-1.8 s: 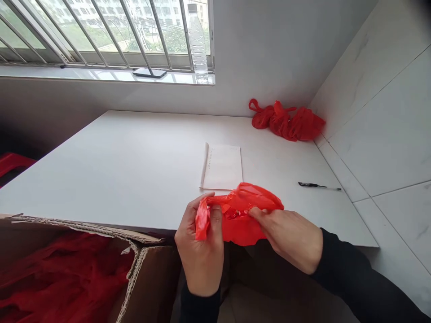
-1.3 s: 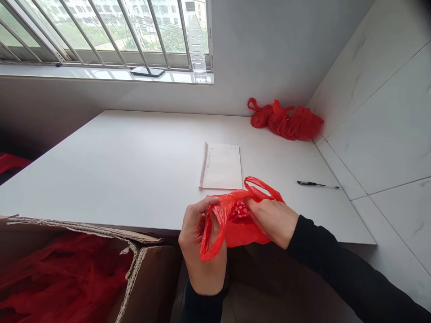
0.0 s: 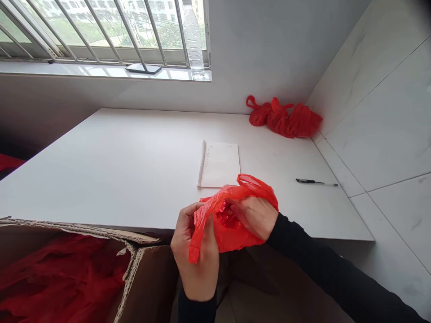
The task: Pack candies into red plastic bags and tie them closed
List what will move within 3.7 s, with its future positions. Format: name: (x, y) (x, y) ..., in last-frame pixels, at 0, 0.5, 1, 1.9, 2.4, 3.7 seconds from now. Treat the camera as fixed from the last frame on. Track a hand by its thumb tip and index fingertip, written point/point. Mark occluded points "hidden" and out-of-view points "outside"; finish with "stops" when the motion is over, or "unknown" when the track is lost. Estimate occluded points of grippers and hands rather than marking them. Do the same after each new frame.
red plastic bag of candies: (232, 217) (229, 219) (228, 219) (229, 221) (233, 221) (242, 220)
left hand: (212, 210)/(209, 209) (204, 213)/(203, 211) (204, 215)/(203, 213) (206, 221)/(206, 216) (206, 218)/(206, 216) (219, 227)/(213, 209)
right hand: (236, 208)/(227, 207) (226, 199)/(232, 210) (234, 222)/(229, 221) (236, 219)/(231, 220) (245, 215)/(242, 219) (269, 214)/(254, 209)

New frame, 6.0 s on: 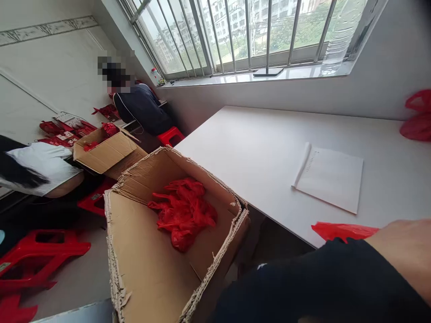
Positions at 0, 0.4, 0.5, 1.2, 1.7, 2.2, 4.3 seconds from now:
red plastic bag of candies: hidden (406, 232) (412, 229) (421, 225) (351, 214) (360, 214) (184, 221)

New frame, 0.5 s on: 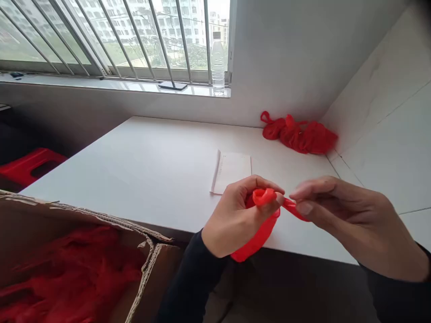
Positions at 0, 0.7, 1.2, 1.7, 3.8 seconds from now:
red plastic bag of candies: (259, 229) (266, 218) (246, 216) (247, 216) outside
left hand: (281, 196)/(282, 197) (252, 191)/(276, 176) (218, 216)/(221, 200) (212, 207)/(219, 200) outside
right hand: (297, 203)/(292, 198) (271, 186)/(264, 188) (287, 199)/(287, 200) (285, 191)/(282, 195) unknown

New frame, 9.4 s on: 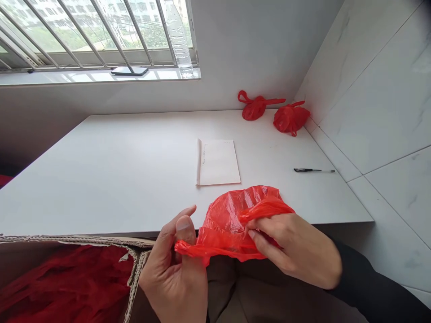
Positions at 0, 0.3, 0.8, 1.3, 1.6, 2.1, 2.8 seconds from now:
red plastic bag of candies: (237, 224) (236, 225) (234, 225) (236, 215) (235, 229) stops
left hand: (191, 221)/(195, 214) (198, 225)/(196, 209) (197, 218)/(195, 204) (193, 212)/(213, 217) (196, 217)/(209, 217) (202, 214)/(211, 210) (208, 215)/(210, 208)
right hand: (254, 230)/(252, 238) (249, 225)/(236, 203) (248, 203)/(247, 190) (240, 205)/(243, 207) (250, 231)/(246, 228) (249, 217)/(242, 214) (263, 219)/(255, 220)

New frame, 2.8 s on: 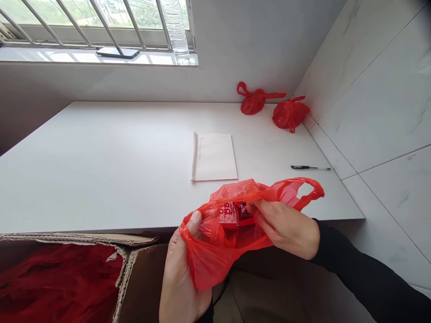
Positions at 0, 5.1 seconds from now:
red plastic bag of candies: (232, 226) (240, 285)
left hand: (203, 215)/(205, 207) (318, 298)/(302, 262)

